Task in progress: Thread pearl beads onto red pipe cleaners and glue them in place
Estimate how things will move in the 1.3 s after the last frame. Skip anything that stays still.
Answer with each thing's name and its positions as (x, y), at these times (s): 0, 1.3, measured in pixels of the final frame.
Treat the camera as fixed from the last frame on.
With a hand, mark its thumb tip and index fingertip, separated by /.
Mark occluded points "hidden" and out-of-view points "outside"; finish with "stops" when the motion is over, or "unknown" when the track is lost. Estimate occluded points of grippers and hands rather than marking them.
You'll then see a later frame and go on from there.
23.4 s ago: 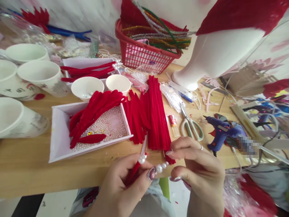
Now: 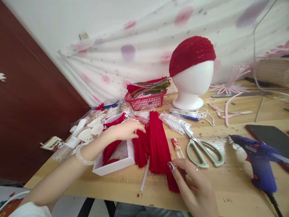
left hand: (139, 134)/(146, 134) (149, 157)/(154, 158)
right hand: (173, 167)/(170, 169) (153, 173)/(150, 170)

